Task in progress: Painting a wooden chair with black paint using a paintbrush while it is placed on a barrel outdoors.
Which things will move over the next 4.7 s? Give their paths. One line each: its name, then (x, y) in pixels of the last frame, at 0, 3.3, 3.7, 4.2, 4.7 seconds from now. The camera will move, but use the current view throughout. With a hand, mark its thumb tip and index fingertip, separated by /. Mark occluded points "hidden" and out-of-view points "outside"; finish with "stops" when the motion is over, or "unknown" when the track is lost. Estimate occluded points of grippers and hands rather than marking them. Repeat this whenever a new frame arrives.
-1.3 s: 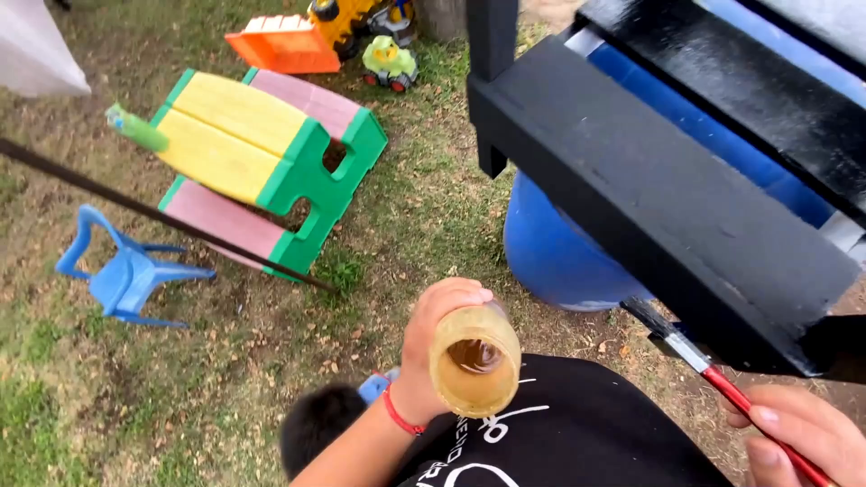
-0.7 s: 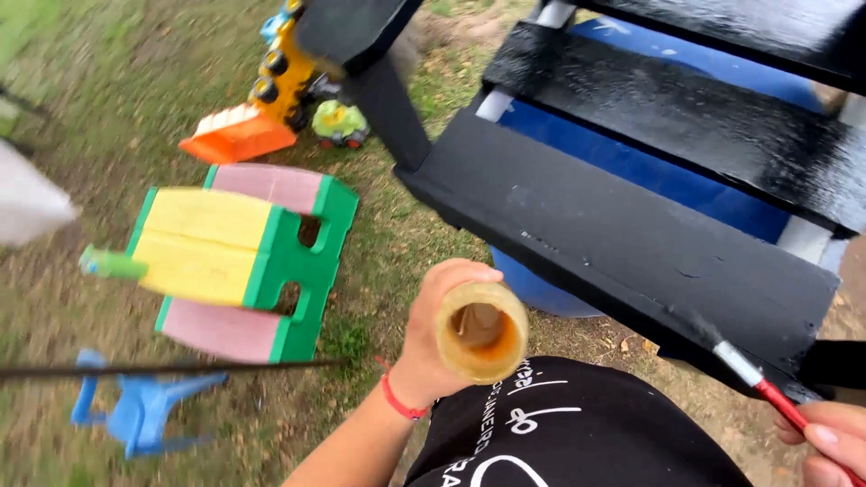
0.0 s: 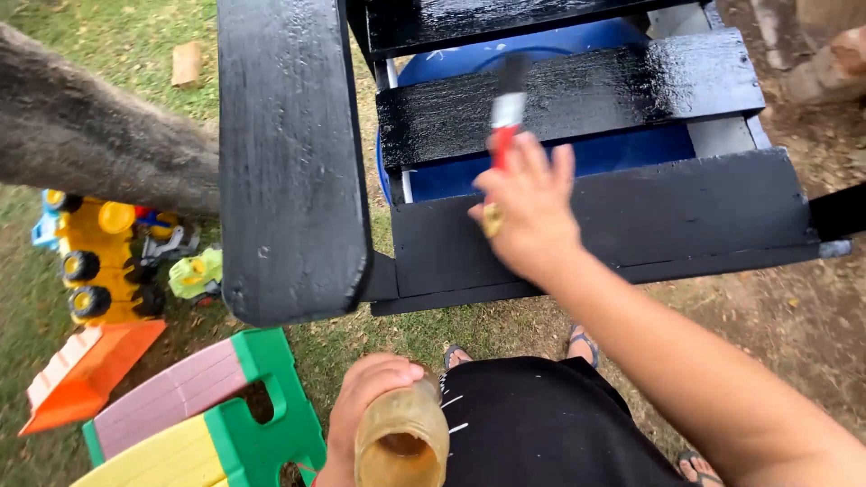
red-handled paintbrush: (503, 142) hidden (650, 360) (583, 363) (616, 366)
yellowish jar of varnish: (402, 436) (593, 334) (549, 327) (484, 333) (505, 322)
left hand: (412, 396)/(412, 377) (600, 318)/(558, 277) (533, 307)/(510, 275) (468, 312)/(452, 277) (488, 303)/(466, 269)

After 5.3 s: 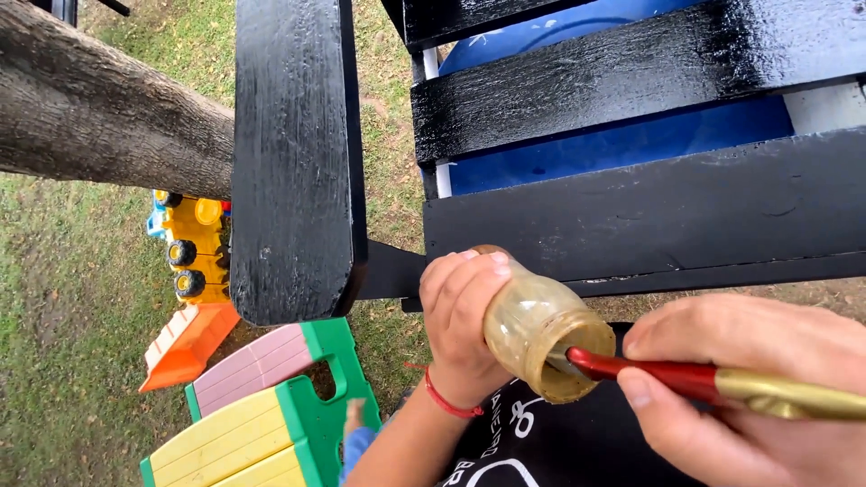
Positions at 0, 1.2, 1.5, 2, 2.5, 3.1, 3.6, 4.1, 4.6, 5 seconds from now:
red-handled paintbrush: (670, 376) (626, 195) (553, 210) (521, 185) (519, 138) (499, 152) (519, 185) (484, 161) (537, 177) (583, 162)
yellowish jar of varnish: (545, 334) (484, 369) (475, 399) (469, 414) (476, 417) stops
left hand: (528, 308)/(504, 273) (517, 367)/(465, 318) (503, 394)/(451, 354) (494, 410)/(445, 370) (496, 404)/(449, 371) (500, 405)/(458, 374) (502, 411)/(457, 377) (501, 401)/(458, 373) (509, 404)/(462, 368) (510, 405)/(465, 369)
right hand: (627, 371)/(628, 351) (639, 198)/(624, 187) (559, 210)/(552, 220) (524, 169)/(513, 185) (523, 142)/(498, 163) (494, 162)/(494, 180) (516, 212)/(504, 211) (485, 169)/(468, 173) (550, 173)/(540, 194) (571, 168)/(579, 196)

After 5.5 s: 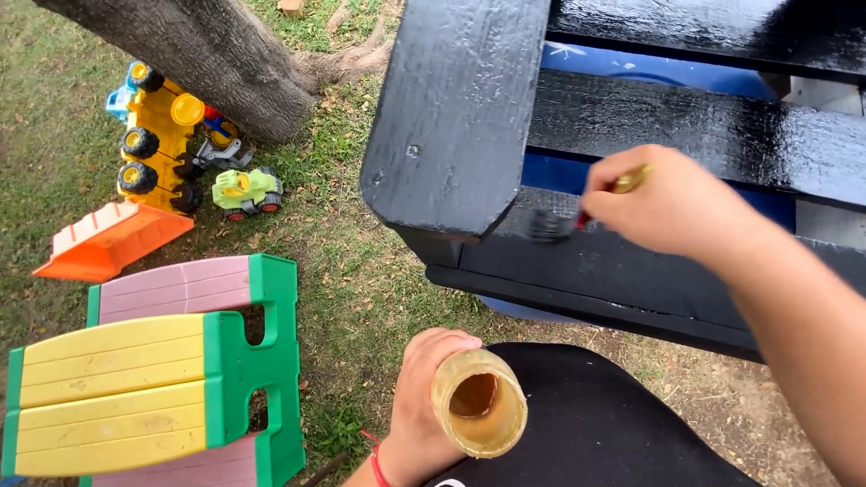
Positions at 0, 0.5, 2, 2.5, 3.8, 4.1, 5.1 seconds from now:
red-handled paintbrush: (593, 210) (525, 251) (548, 256) (591, 232) (545, 164) (629, 175) (635, 182)
yellowish jar of varnish: (479, 400) (472, 397) (479, 402) (477, 404) (495, 391) stops
left hand: (504, 393)/(475, 350) (496, 391)/(467, 348) (502, 397)/(471, 352) (500, 401)/(470, 354) (520, 392)/(493, 340) stops
right hand: (587, 201)/(591, 231) (535, 241)/(518, 258) (556, 249)/(539, 271) (604, 222)/(587, 250) (551, 160)/(543, 180) (624, 181)/(625, 207) (628, 178)/(638, 207)

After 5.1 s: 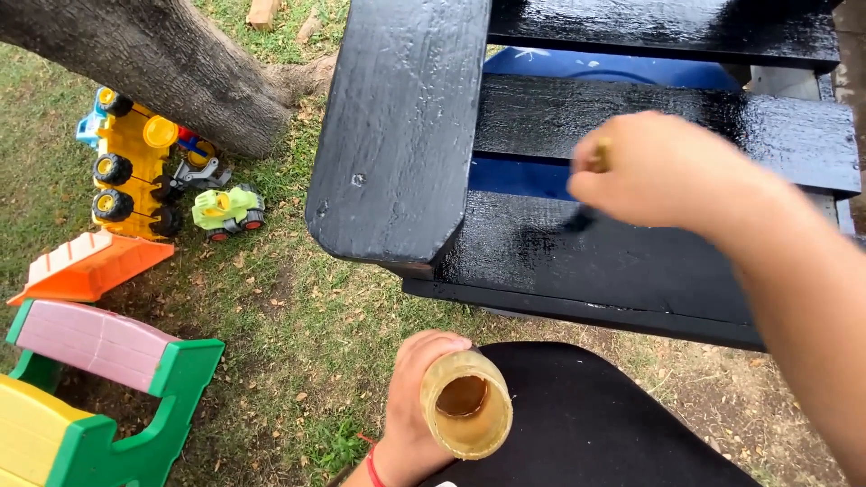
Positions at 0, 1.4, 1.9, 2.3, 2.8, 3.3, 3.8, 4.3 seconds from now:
red-handled paintbrush: (593, 183) outside outside (846, 6) outside outside outside outside
yellowish jar of varnish: (465, 402) (678, 314) (835, 257) (840, 255) (839, 259) (798, 271) (859, 233) outside
left hand: (494, 397)/(464, 351) (700, 298)/(667, 266) (862, 246)/(796, 217) outside/(799, 218) outside/(800, 221) (843, 276)/(757, 234) outside/(822, 186) outside
right hand: (585, 179)/(599, 207) (851, 44)/(855, 68) outside outside outside outside outside outside

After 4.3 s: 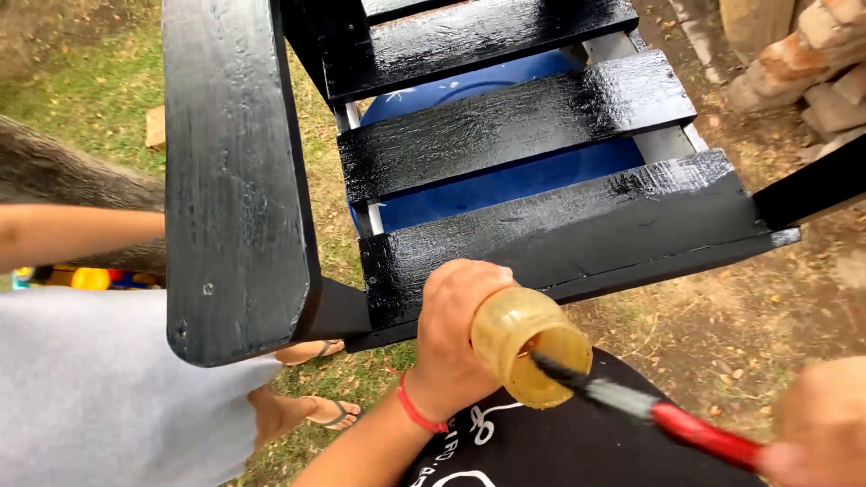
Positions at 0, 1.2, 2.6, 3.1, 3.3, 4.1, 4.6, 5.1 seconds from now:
red-handled paintbrush: (683, 425) (676, 295) (747, 152) (709, 129) (668, 154) (601, 157) (574, 182) (582, 221)
yellowish jar of varnish: (530, 346) (536, 315) (535, 369) (496, 378) (491, 375) (493, 382) (478, 388) (473, 383)
left hand: (531, 325)/(509, 287) (534, 302)/(501, 266) (562, 374)/(524, 319) (513, 379)/(492, 323) (506, 381)/(485, 319) (505, 369)/(486, 326) (491, 383)/(470, 334) (490, 382)/(469, 329)
right hand: outside/(786, 486) (714, 265)/(693, 275) (738, 135)/(754, 160) (701, 109)/(707, 128) (668, 141)/(673, 159) (599, 145)/(604, 159) (587, 168)/(591, 183) (583, 226)/(569, 228)

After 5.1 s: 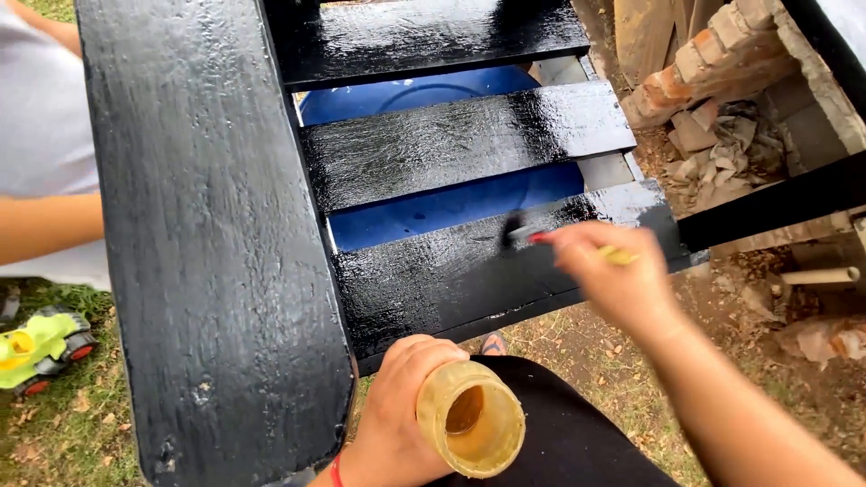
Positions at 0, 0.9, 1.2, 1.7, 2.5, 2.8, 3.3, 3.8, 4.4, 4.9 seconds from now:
red-handled paintbrush: (558, 241) (544, 228) (573, 214) (634, 244) (749, 215) (786, 206) (784, 213) (764, 209) (657, 417) (694, 250)
yellowish jar of varnish: (471, 417) (456, 433) (452, 437) (463, 426) (598, 424) (609, 440) (614, 432) (583, 447) outside (119, 476)
black wooden chair: (460, 145) (460, 145) (460, 145) (460, 145) (460, 145) (465, 128) (469, 130) (465, 126) (362, 191) (392, 134)
left hand: (486, 413)/(463, 359) (479, 434)/(449, 377) (477, 443)/(445, 379) (493, 421)/(462, 369) (635, 427)/(601, 376) (642, 440)/(607, 391) (642, 443)/(615, 394) (611, 459)/(581, 411) outside (167, 472)/(160, 436)
right hand: (559, 246)/(543, 246) (556, 243)/(537, 229) (579, 227)/(563, 219) (640, 283)/(629, 266) (841, 266)/(844, 251) (775, 204)/(788, 206) (789, 206)/(767, 176) (766, 195)/(754, 180) (655, 398)/(671, 379) (681, 322)/(675, 312)

